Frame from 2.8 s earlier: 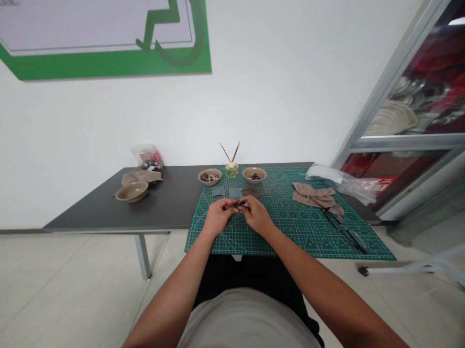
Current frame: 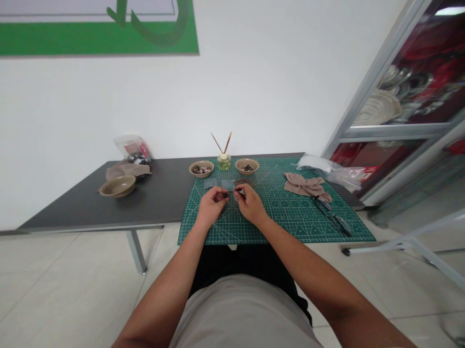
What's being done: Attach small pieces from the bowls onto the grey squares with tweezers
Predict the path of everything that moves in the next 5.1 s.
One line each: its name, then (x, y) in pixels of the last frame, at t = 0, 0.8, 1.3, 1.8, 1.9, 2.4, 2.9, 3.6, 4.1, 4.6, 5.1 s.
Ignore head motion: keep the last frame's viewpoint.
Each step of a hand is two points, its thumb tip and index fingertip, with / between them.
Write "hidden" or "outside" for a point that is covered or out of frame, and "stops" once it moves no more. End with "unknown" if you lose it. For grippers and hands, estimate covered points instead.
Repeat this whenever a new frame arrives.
grey sandpaper square: (238, 192) (229, 194) hidden hidden hidden (227, 193) (227, 194) stops
right hand: (237, 193)/(234, 191) (232, 200)/(223, 192) (231, 202)/(220, 193) (233, 202)/(223, 192) (233, 202)/(223, 191) (233, 201)/(222, 190) (233, 201)/(223, 192) (234, 200)/(225, 189) stops

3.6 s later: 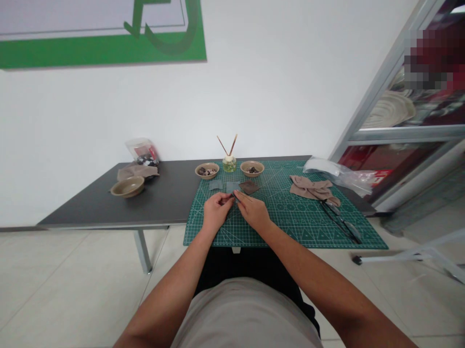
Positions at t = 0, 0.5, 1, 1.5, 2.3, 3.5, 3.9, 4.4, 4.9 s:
grey sandpaper square: (235, 195) (234, 196) (234, 196) (236, 196) (238, 197) (238, 195) (235, 196) (234, 196) (239, 205)
right hand: (239, 203)/(231, 192) (239, 203)/(230, 193) (239, 203)/(232, 192) (239, 202)/(233, 192) (242, 198)/(237, 190) (242, 199)/(235, 189) (240, 202)/(231, 192) (239, 204)/(229, 195) (241, 201)/(242, 189)

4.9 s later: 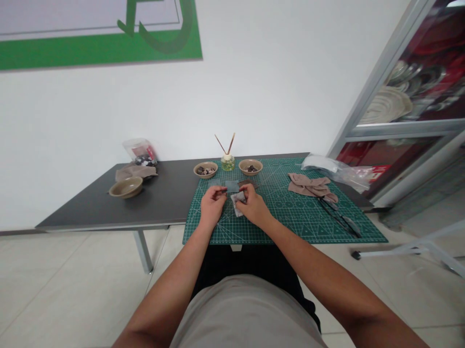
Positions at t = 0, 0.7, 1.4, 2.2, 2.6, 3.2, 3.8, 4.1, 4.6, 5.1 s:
small dark wooden piece: (224, 190) (232, 196) (230, 208) stops
grey sandpaper square: (238, 203) (237, 211) (233, 213) (232, 212) stops
left hand: (225, 195)/(226, 190) (234, 200)/(235, 194) (232, 214)/(235, 206) (228, 214)/(231, 209) (228, 214)/(231, 209) (229, 214)/(230, 210) (231, 215)/(231, 209) (230, 214)/(231, 208) stops
right hand: (240, 199)/(241, 187) (236, 203)/(235, 197) (236, 211)/(232, 210) stops

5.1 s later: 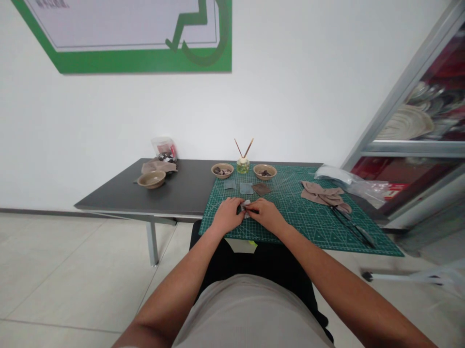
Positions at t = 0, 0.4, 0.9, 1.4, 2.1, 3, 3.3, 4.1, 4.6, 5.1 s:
small dark wooden piece: (243, 206) (242, 206) (241, 204) (241, 206) (243, 205) (240, 206) (240, 206) (244, 209) (235, 202) (232, 200)
grey sandpaper square: (247, 208) (247, 208) (246, 208) (245, 211) (250, 207) (245, 207) (246, 208) (249, 211) (246, 205) (291, 190)
left hand: (244, 211)/(246, 204) (244, 210)/(245, 203) (240, 210)/(245, 202) (243, 209)/(246, 203) (244, 208)/(246, 206) (240, 211)/(244, 205) (240, 211)/(244, 204) (244, 210)/(249, 205) (239, 201)/(240, 200) (237, 200)/(238, 197)
right hand: (248, 210)/(244, 210) (248, 210)/(244, 210) (247, 209)/(243, 210) (246, 209)/(241, 205) (242, 217)/(245, 197) (244, 214)/(242, 213) (248, 211)/(245, 213) (248, 217)/(250, 208) (250, 213)/(247, 212) (295, 193)/(300, 190)

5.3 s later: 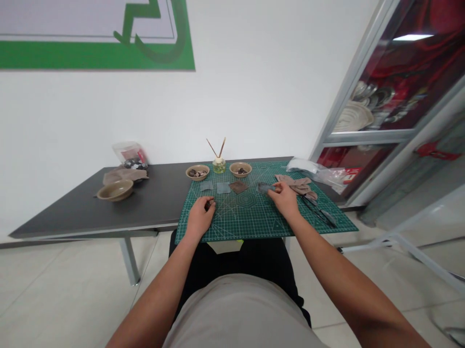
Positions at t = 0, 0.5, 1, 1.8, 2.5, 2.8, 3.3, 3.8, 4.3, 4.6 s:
small dark wooden piece: (209, 204) (209, 205) (210, 204) (210, 206) (211, 205) (210, 206) (214, 201) (220, 197) stops
grey sandpaper square: (264, 188) (260, 185) (251, 182) stops
brown sandpaper square: (239, 187) (239, 187) (239, 187) (239, 187) (236, 187) (238, 185) (240, 192) (235, 191) (225, 196) (222, 197)
left hand: (213, 203)/(214, 200) (214, 204)/(215, 199) (214, 205)/(215, 199) (214, 205)/(215, 200) (215, 206)/(216, 201) (214, 206)/(215, 201) (219, 204)/(219, 200) (225, 199)/(223, 198) (221, 201)/(222, 199) (221, 200)/(222, 201)
right hand: (269, 190)/(272, 186) (263, 188)/(265, 183) (252, 185)/(253, 178) (249, 185)/(257, 179) (233, 191)/(233, 188) (238, 182)/(239, 183) (241, 194)/(241, 191) (235, 195)/(231, 189) (229, 202)/(221, 195) (227, 202)/(217, 194)

